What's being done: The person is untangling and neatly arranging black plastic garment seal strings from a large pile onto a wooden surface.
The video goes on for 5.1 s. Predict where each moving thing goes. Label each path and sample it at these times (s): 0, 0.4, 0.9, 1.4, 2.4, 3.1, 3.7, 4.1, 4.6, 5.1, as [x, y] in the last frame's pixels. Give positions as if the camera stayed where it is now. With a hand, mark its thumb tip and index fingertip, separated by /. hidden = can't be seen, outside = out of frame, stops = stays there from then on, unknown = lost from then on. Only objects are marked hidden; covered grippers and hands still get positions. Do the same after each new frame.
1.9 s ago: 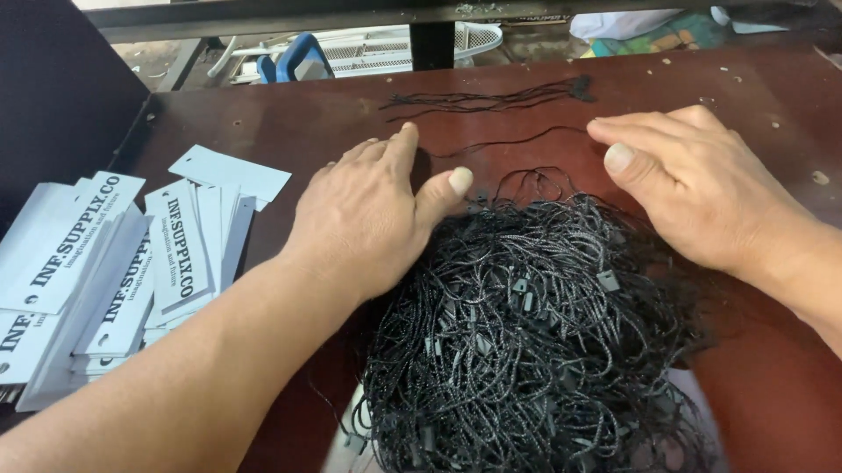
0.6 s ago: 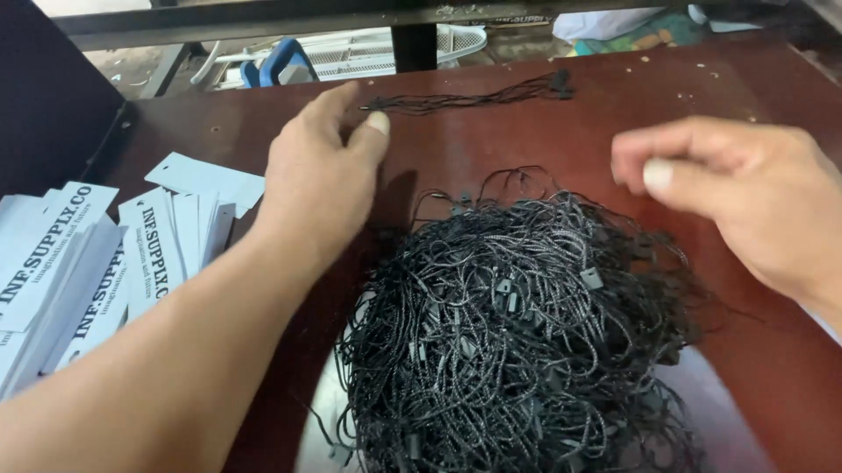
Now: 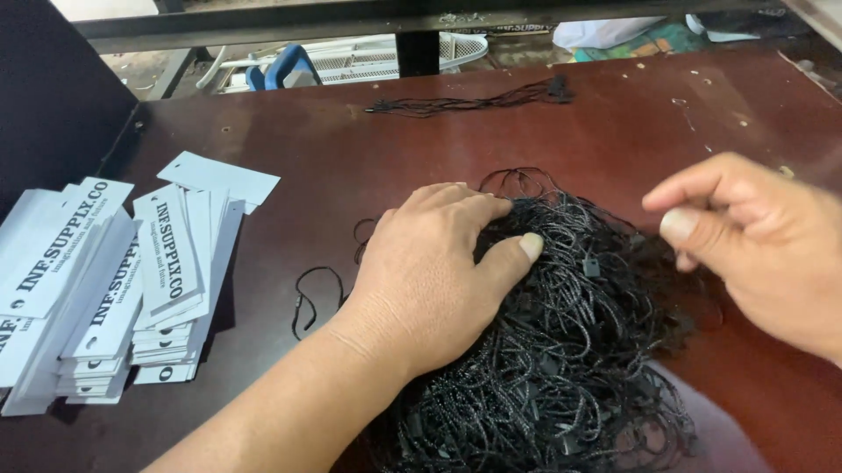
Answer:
black seal string: [654, 250] [628, 222] [658, 207] [630, 163] [495, 176] [476, 180] [469, 177] [474, 141] [470, 114] [466, 108]
left hand: [534, 239]/[504, 211] [535, 239]/[511, 214] [633, 210]/[587, 145] [604, 135]/[594, 172] [391, 171]/[400, 173] [367, 169]/[384, 170] [364, 164]/[382, 167] [368, 143]/[379, 147] [371, 126]/[364, 131] [368, 117]/[372, 107]
right hand: [668, 219]/[655, 206] [656, 185]/[624, 163] [688, 140]/[677, 89] [663, 178]/[631, 139] [598, 164]/[582, 160] [620, 183]/[581, 178] [613, 175]/[560, 165] [602, 147]/[563, 130] [554, 128]/[554, 108] [560, 115]/[568, 72]

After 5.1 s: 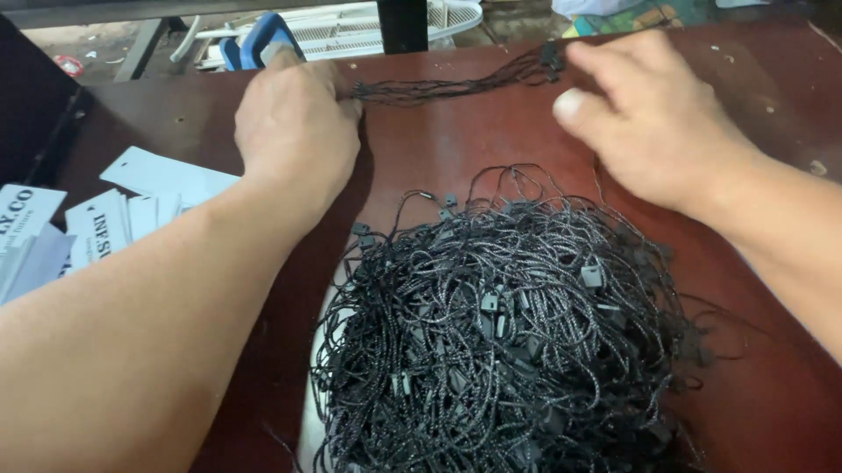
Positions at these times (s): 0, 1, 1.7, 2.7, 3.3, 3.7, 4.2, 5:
bundle of straightened black seal strings: [457, 87] [466, 88] [475, 83] [467, 84] stops
left hand: [344, 102]/[349, 90] [433, 112]/[403, 56] [442, 133]/[394, 80] [404, 246]/[396, 187] [445, 284]/[417, 217] [451, 294]/[432, 223] [449, 286]/[431, 213] [475, 265]/[463, 205]
right hand: [566, 101]/[576, 47] [543, 97]/[537, 34] [546, 96]/[548, 49] [712, 249]/[689, 186] [746, 315]/[695, 262] [740, 334]/[694, 278] [657, 249]/[625, 217] [610, 271]/[596, 257]

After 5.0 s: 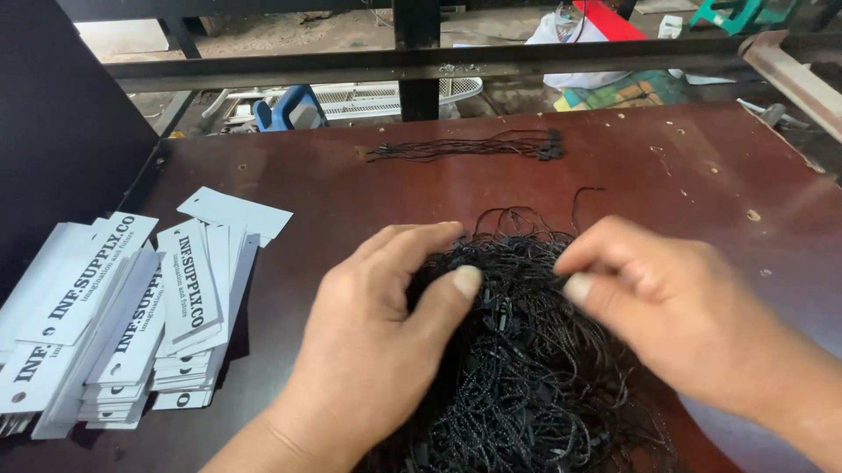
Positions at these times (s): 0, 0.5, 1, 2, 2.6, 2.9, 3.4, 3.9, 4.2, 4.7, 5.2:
black seal string: [553, 279] [586, 235] [574, 198] [522, 206] [502, 192] [481, 182] [473, 170] stops
left hand: [468, 273]/[460, 234] [619, 288]/[590, 186] [542, 218]/[550, 259] [420, 208]/[436, 235] [388, 194]/[410, 190] [380, 188]/[385, 200] [384, 170]/[382, 172] [373, 164]/[371, 158] [411, 166]/[392, 136] [434, 181]/[418, 142] [440, 185]/[429, 163]
right hand: [574, 290]/[564, 280] [605, 206]/[617, 211] [649, 186]/[644, 178] [675, 207]/[654, 194] [624, 198]/[616, 188] [575, 173]/[573, 174] [557, 168]/[563, 169] [588, 152]/[572, 152] [558, 157]/[557, 130] [535, 168]/[524, 129] [544, 178]/[531, 147]

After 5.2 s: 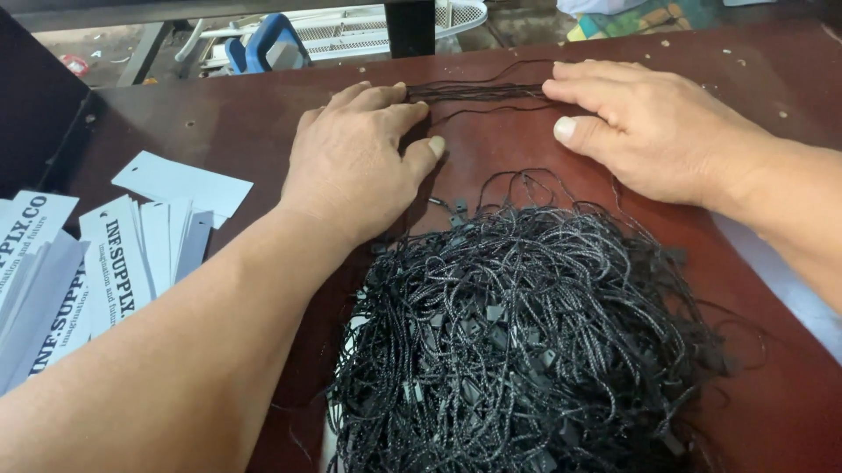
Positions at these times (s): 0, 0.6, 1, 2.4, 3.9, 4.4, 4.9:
black seal string: hidden hidden hidden hidden hidden [683, 259] [729, 229]
left hand: [435, 139]/[421, 109] [459, 157]/[457, 134] [457, 158]/[451, 124] [456, 145]/[410, 67] [478, 294]/[447, 244] [636, 279]/[572, 191] outside/[814, 247]
right hand: [568, 126]/[551, 84] [551, 125]/[542, 78] [533, 133]/[523, 72] [529, 126]/[527, 80] [669, 272]/[641, 249] [729, 253]/[698, 232] [776, 185]/[772, 152]

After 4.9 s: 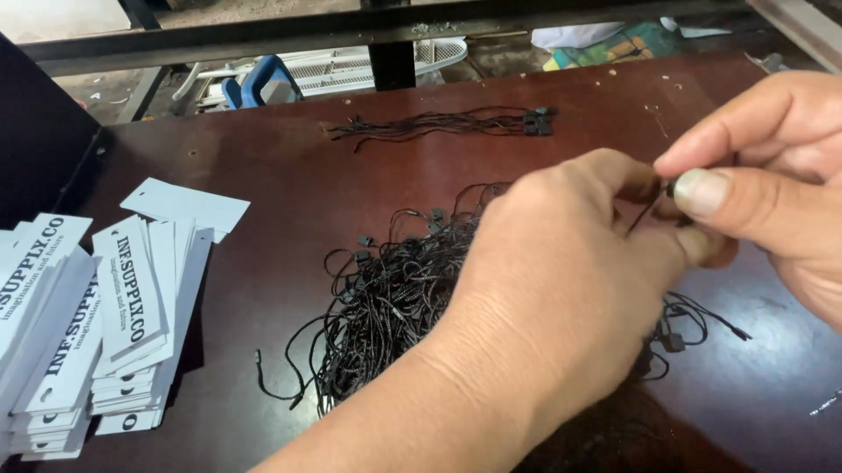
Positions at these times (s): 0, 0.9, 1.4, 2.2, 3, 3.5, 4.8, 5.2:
black seal string: [641, 217] [637, 261] [655, 240] [448, 157] [440, 132] hidden hidden hidden
left hand: [718, 236]/[691, 222] [630, 236]/[621, 280] [658, 262]/[644, 309] [339, 161]/[349, 172] [355, 141]/[347, 142] [404, 153]/[375, 84] [417, 164]/[390, 128] [395, 150]/[378, 154]
right hand: [681, 182]/[678, 157] [646, 240]/[615, 201] [673, 219]/[658, 227] [546, 144]/[546, 155] [524, 116]/[540, 121] [507, 133]/[501, 77] [484, 151]/[489, 96] [585, 110]/[566, 102]

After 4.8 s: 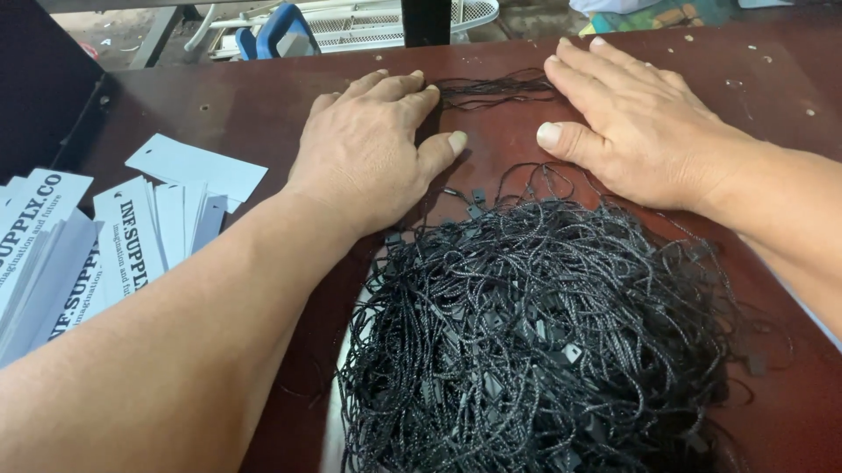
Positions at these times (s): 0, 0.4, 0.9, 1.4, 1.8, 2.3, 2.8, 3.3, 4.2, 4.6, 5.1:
black seal string: hidden hidden hidden hidden [664, 271] [700, 247] [623, 152] [526, 105] [486, 114] [484, 107] [485, 102]
left hand: [462, 136]/[430, 92] [439, 118]/[418, 121] [444, 122]/[418, 111] [403, 74]/[411, 74] [505, 265]/[486, 240] [650, 233]/[604, 127] [584, 183]/[581, 205] [384, 109]/[375, 122] [373, 105]/[361, 112] [376, 99]/[364, 97] [346, 88]/[341, 92]
right hand: [542, 125]/[549, 59] [665, 81]/[641, 71] [636, 113]/[605, 106] [666, 98]/[650, 75] [690, 284]/[664, 269] [790, 192]/[770, 185] [802, 69]/[798, 58] [672, 74]/[669, 74] [596, 104]/[612, 112] [589, 89]/[605, 102] [620, 96]/[618, 106]

